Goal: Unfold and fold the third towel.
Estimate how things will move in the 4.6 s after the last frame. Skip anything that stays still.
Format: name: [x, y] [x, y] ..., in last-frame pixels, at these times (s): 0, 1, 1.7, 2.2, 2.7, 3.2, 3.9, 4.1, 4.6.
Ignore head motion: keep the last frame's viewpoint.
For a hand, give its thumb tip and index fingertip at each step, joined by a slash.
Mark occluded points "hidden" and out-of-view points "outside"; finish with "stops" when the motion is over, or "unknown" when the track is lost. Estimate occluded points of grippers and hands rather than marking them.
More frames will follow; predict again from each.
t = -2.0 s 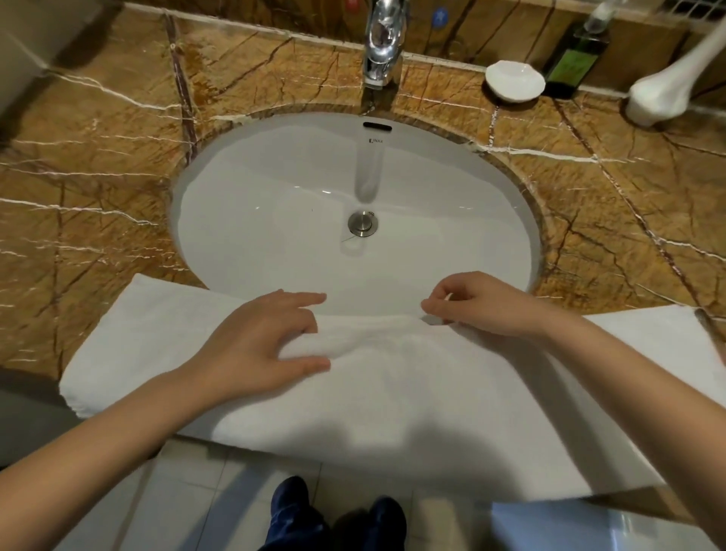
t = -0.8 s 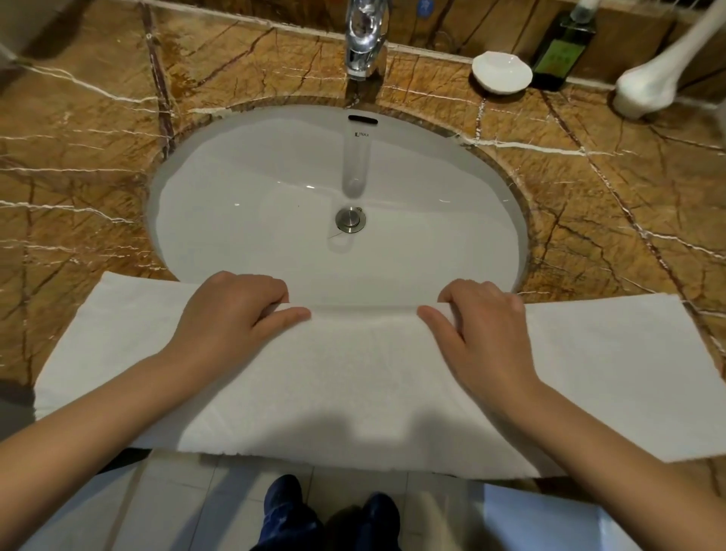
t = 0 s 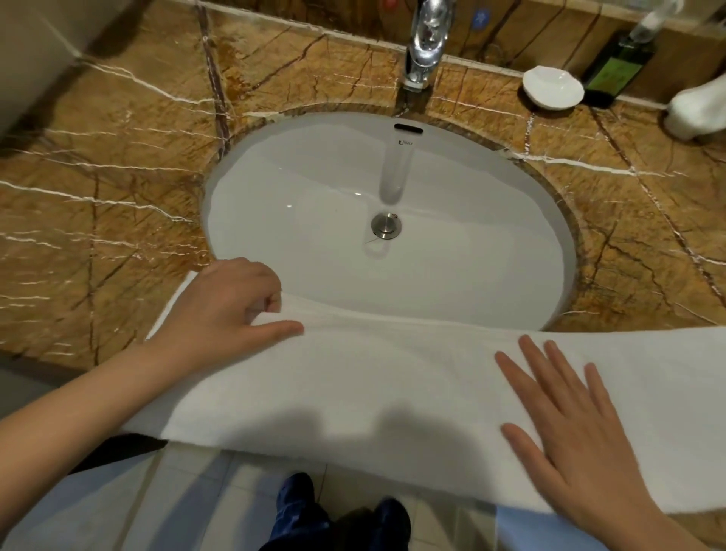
white hand towel: [408, 398] [344, 392] [348, 371] [358, 354] [370, 365] [354, 385] [370, 377] [371, 377] [380, 376]
left hand: [302, 323]/[271, 314] [145, 355]/[176, 321] [166, 415]/[159, 406] [132, 363]/[120, 362] [135, 353]/[108, 368] [221, 323]/[233, 269] [219, 314]/[231, 282] [301, 294]/[297, 289] [302, 292]/[299, 275]
right hand: [505, 416]/[500, 356] [180, 324]/[195, 322] [205, 300]/[218, 294] [210, 256]/[225, 264] [214, 249]/[230, 256] [297, 295]/[311, 309] [369, 308]/[386, 312] [365, 309]/[383, 313] [412, 302]/[441, 310]

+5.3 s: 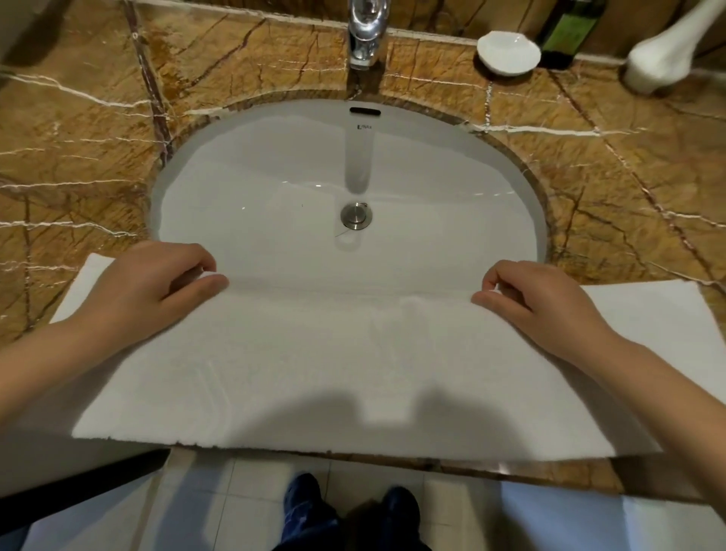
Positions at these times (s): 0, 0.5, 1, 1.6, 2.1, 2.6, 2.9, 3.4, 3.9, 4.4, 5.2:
white hand towel: [374, 373] [389, 373] [409, 388] [397, 389] [382, 382] [400, 381] [394, 382] [375, 380] [399, 387] [440, 390] [368, 388]
left hand: [225, 276]/[210, 276] [320, 309]/[321, 284] [393, 387]/[379, 332] [540, 405]/[531, 339] [621, 315]/[610, 304] [606, 308]/[601, 310] [601, 306]/[561, 308] [548, 299]/[491, 328] [554, 409]/[540, 339] [383, 353]/[367, 305] [309, 361]/[304, 306]
right hand: [474, 294]/[489, 298] [473, 325]/[468, 290] [493, 379]/[507, 325] [624, 360]/[626, 307] [700, 322]/[694, 308] [673, 316]/[706, 313] [677, 312]/[702, 309] [706, 308]/[707, 308] [618, 375]/[624, 317] [555, 380]/[553, 314] [392, 406]/[388, 338]

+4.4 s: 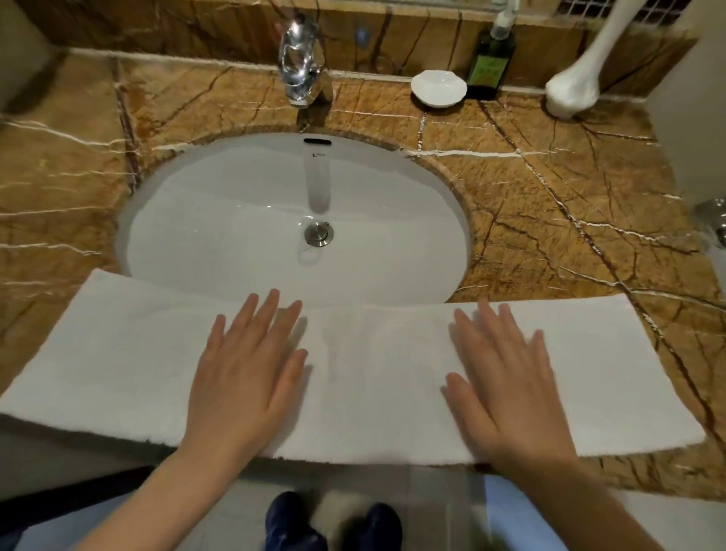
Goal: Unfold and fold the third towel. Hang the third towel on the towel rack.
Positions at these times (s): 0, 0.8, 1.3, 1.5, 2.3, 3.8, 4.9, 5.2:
white hand towel: [352, 381] [291, 382] [302, 374] [264, 368] [338, 375] hidden hidden hidden
left hand: [299, 348]/[296, 308] [239, 357]/[244, 312] [276, 389]/[286, 357] [219, 354]/[189, 308] [293, 418]/[302, 435] unknown
right hand: [451, 369]/[456, 312] [310, 396]/[310, 336] [291, 401]/[302, 345] [277, 362]/[279, 308] [319, 321]/[337, 302] unknown

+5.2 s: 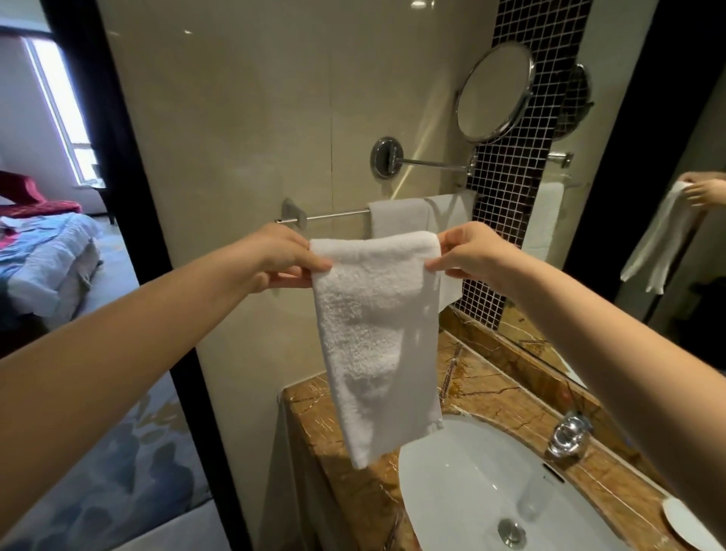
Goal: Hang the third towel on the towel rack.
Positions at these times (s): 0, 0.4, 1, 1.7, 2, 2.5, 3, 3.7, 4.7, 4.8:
white hand towel: [378, 339] [365, 310] [365, 269] [349, 181] [350, 145] [349, 117] [344, 165] [338, 214] [340, 255] [339, 260]
left hand: [330, 272]/[326, 265] [323, 230]/[319, 229] [324, 186]/[314, 178] [314, 83]/[303, 75] [320, 47]/[312, 38] [319, 7]/outside [311, 74]/[303, 68] [302, 142]/[297, 139] [310, 200]/[304, 200] [310, 204]/[304, 204]
right hand: [425, 268]/[422, 258] [413, 241]/[416, 239] [404, 195]/[409, 196] [386, 102]/[389, 101] [386, 73]/[392, 70] [385, 44]/[390, 38] [374, 95]/[376, 92] [367, 151]/[370, 153] [367, 205]/[374, 203] [368, 209]/[373, 208]

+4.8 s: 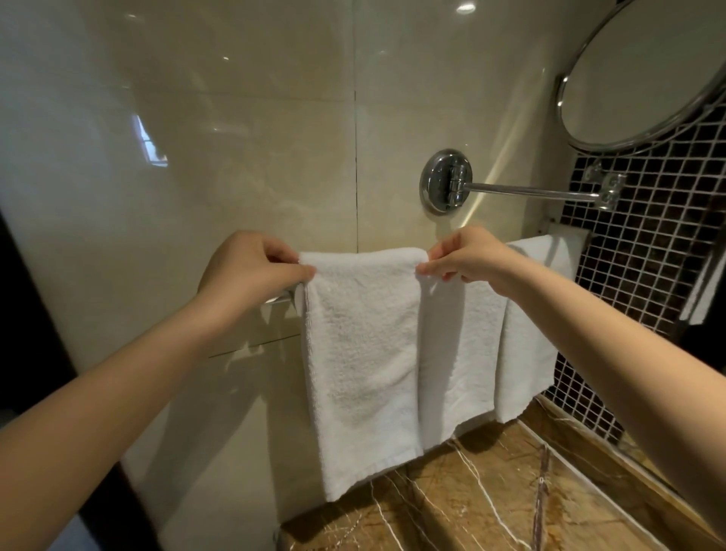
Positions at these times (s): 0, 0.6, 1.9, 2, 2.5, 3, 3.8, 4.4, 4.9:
left hand: [315, 269]/[303, 270] [328, 285]/[306, 258] [316, 354]/[308, 358] [327, 346]/[316, 340] [330, 328]/[324, 341] [330, 357]/[307, 389] [333, 402]/[326, 417] [344, 428]/[326, 441] [344, 438]/[329, 452]
right hand: [416, 270]/[425, 267] [406, 278]/[408, 244] [419, 324]/[414, 316] [418, 314]/[414, 306] [407, 299]/[408, 312] [408, 323]/[420, 347] [414, 374]/[435, 400] [413, 392]/[428, 416] [409, 414]/[424, 435]

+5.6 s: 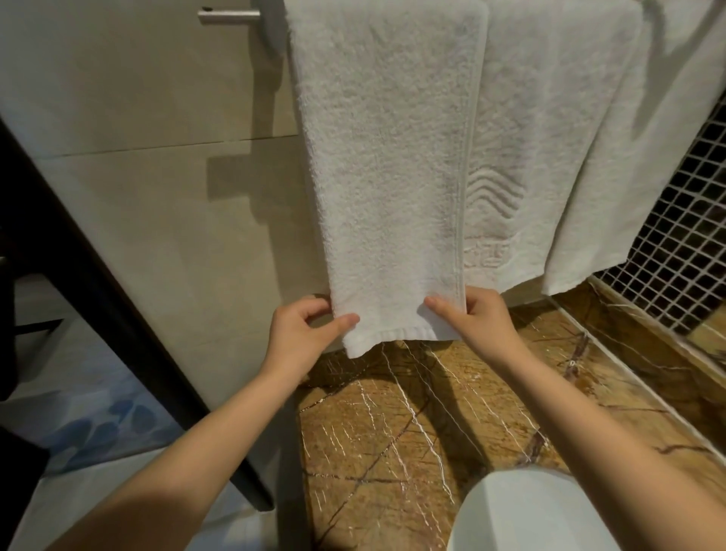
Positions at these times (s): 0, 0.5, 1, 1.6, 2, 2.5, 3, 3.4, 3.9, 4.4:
left hand: [355, 317]/[350, 314] [360, 323]/[355, 318] [362, 320]/[353, 315] [354, 317]/[347, 298] [349, 311]/[319, 279] [343, 321]/[340, 306] [345, 248]/[338, 242] [343, 231]/[335, 221] [329, 196]/[319, 183] outside
right hand: [425, 294]/[430, 318] [433, 303]/[446, 333] [435, 302]/[458, 331] [420, 310]/[417, 306] [423, 311]/[443, 282] [425, 306]/[435, 306] [431, 234]/[424, 233] [428, 225]/[423, 214] [435, 212]/[437, 231] [458, 289]/[453, 295]

